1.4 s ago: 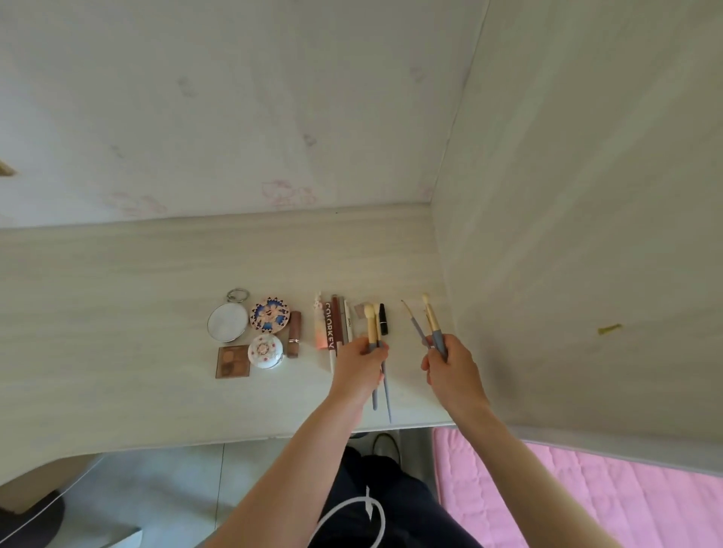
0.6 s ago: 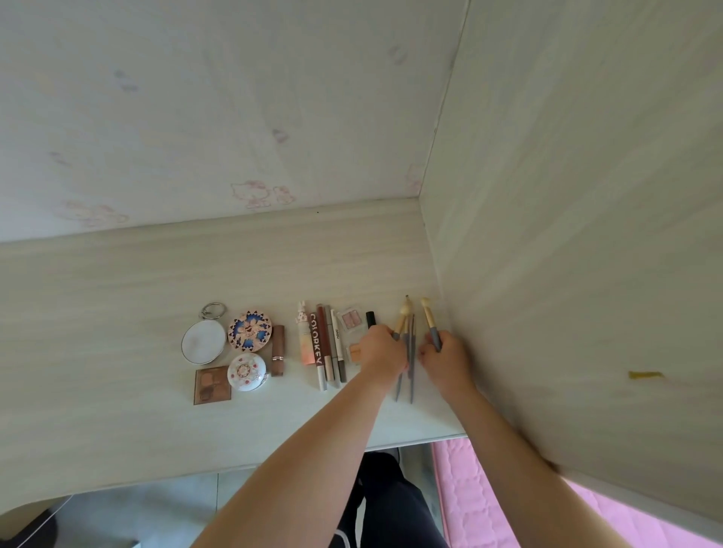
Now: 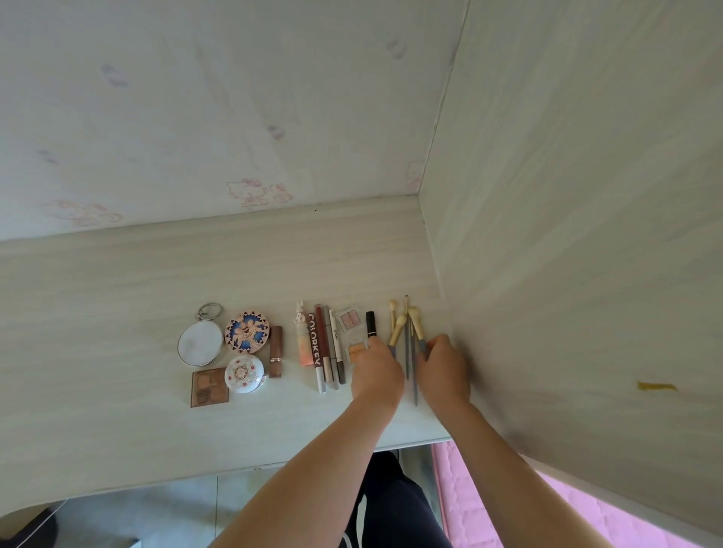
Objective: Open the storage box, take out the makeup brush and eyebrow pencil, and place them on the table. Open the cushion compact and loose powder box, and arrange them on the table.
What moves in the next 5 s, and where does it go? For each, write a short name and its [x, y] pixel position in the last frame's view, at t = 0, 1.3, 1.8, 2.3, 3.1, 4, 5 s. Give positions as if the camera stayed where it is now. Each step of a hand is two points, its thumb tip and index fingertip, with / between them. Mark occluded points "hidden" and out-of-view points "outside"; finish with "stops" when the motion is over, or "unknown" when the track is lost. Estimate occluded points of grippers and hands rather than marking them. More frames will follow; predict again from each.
pair of gray makeup brushes (fluffy and fine tips): [419, 345] [420, 335] [420, 334] [416, 324] stops
silver and white cushion compact with key ring: [200, 342] [200, 342] [200, 342] [200, 342] [200, 342] [199, 342] [105, 319]
left hand: [383, 353]/[383, 353] [388, 341]/[385, 344] [380, 348]/[379, 343] [300, 369]/[304, 361] [163, 352]/[164, 341] [195, 343]/[190, 332] [94, 313]/[97, 308]
right hand: [422, 347]/[426, 351] [428, 352]/[426, 347] [431, 348]/[429, 342] [361, 360]/[358, 341] [232, 343]/[238, 328] [192, 344]/[222, 315] [122, 298]/[122, 289]

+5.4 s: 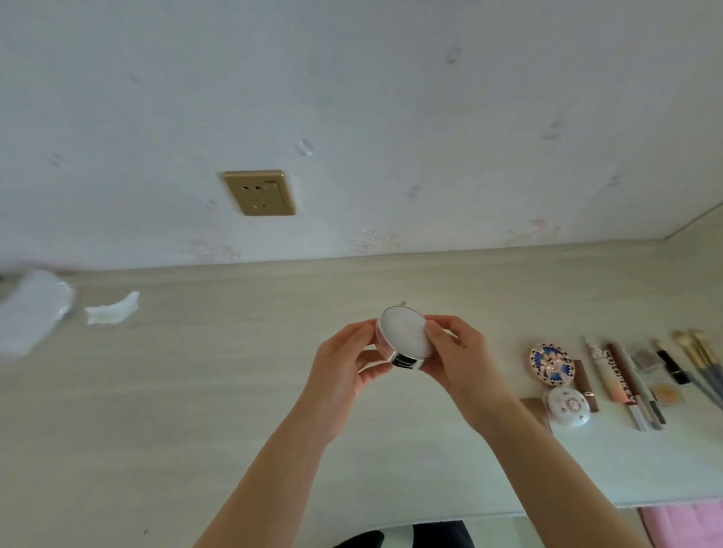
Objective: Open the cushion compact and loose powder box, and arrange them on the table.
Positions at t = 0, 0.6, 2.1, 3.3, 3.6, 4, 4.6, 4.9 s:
silver and white cushion compact with key ring: [403, 337] [312, 367] [316, 419] [312, 443] [315, 451] stops
left hand: [377, 331]/[389, 331] [300, 363]/[317, 342] [324, 435]/[328, 400] [325, 461]/[323, 397] unknown
right hand: [428, 325]/[418, 323] [317, 359]/[329, 326] [314, 444]/[303, 388] [320, 438]/[301, 427] [328, 441]/[314, 413] [329, 447]/[318, 420] [319, 423]/[311, 412] [326, 428]/[321, 389]

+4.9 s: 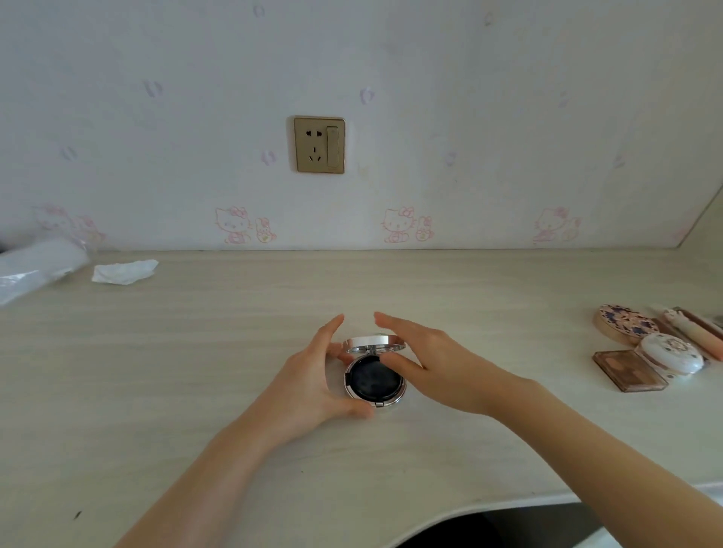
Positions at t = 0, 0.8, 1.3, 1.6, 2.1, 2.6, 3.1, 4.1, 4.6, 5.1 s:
silver and white cushion compact with key ring: [375, 375] [375, 375] [348, 332] [332, 302] [318, 275] stops
rose-gold compact with blue patterned lid: [626, 323] [626, 323] [626, 323] [626, 323] [626, 323] [626, 323] [626, 323] [626, 323] [616, 320] [612, 311]
left hand: [377, 417]/[346, 311] [373, 400]/[364, 353] [347, 355]/[342, 316] [328, 320]/[322, 290] [313, 289]/[308, 267] [312, 287]/[306, 263] [319, 298]/[328, 273] [593, 324]/[573, 310] [624, 324]/[585, 304] [610, 324]/[588, 304]
right hand: [383, 349]/[373, 310] [375, 398]/[379, 353] [352, 347]/[354, 312] [334, 313]/[342, 280] [320, 285]/[331, 259] [323, 280]/[329, 259] [383, 310]/[384, 276] [641, 317]/[654, 309] [623, 307]/[656, 325] [622, 288]/[626, 288]

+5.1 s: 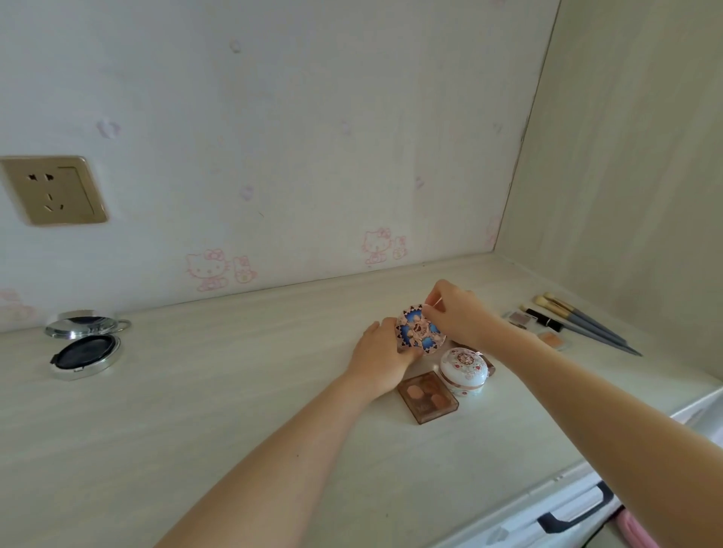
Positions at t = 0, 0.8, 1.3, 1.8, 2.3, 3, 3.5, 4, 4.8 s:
rose-gold compact with blue patterned lid: [420, 330] [255, 370] [126, 448] [126, 444] [104, 446] [98, 448] [108, 451] [136, 461] [134, 463]
left hand: [419, 345]/[404, 326] [240, 362]/[242, 349] [106, 433]/[127, 426] [126, 504]/[121, 401] [100, 474]/[130, 423] [103, 489]/[129, 418] [130, 495]/[118, 424] [152, 503]/[114, 395] [153, 496]/[124, 404]
right hand: [424, 306]/[428, 305] [272, 348]/[273, 339] [168, 436]/[153, 402] [174, 430]/[173, 401] [144, 453]/[118, 418] [74, 494]/[107, 438] [129, 457]/[110, 427] [147, 474]/[140, 426] [144, 415]/[153, 429]

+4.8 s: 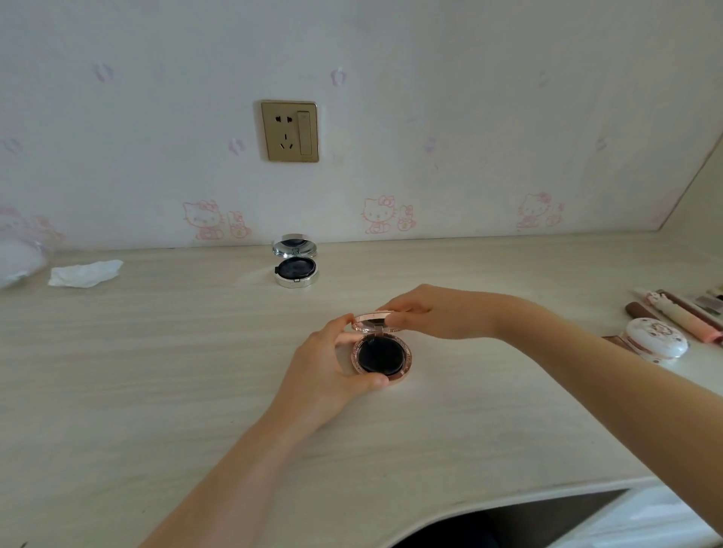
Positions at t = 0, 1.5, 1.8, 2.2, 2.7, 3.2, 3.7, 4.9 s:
rose-gold compact with blue patterned lid: [381, 351] [381, 349] [378, 333] [364, 289] [352, 266] stops
left hand: [387, 380]/[352, 309] [392, 374]/[371, 341] [381, 346]/[373, 331] [364, 303]/[359, 280] [371, 300]/[357, 267] [369, 298]/[354, 265] [383, 301]/[378, 271] [654, 343]/[615, 318]
right hand: [385, 318]/[380, 332] [389, 370]/[395, 325] [392, 351]/[385, 321] [373, 303]/[369, 285] [363, 281]/[360, 267] [361, 276]/[357, 263] [404, 297]/[402, 271] [659, 353]/[676, 314]

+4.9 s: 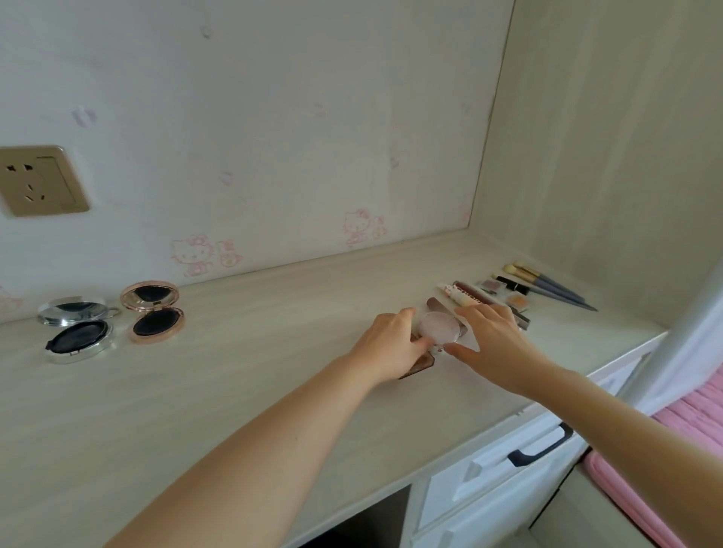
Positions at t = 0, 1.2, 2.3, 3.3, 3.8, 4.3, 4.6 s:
white ornate round powder box: [439, 331] [350, 302] [155, 383] [152, 396] [174, 430] [178, 427] [181, 424]
left hand: [433, 336]/[411, 317] [348, 315]/[334, 286] [84, 391]/[135, 388] [121, 426]/[138, 385] [166, 466]/[120, 372] [172, 462]/[119, 373] [172, 460]/[117, 372]
right hand: [440, 343]/[452, 303] [352, 322]/[350, 285] [120, 420]/[141, 369] [120, 397]/[125, 383] [139, 438]/[130, 407] [136, 407]/[135, 394] [141, 385]/[146, 387]

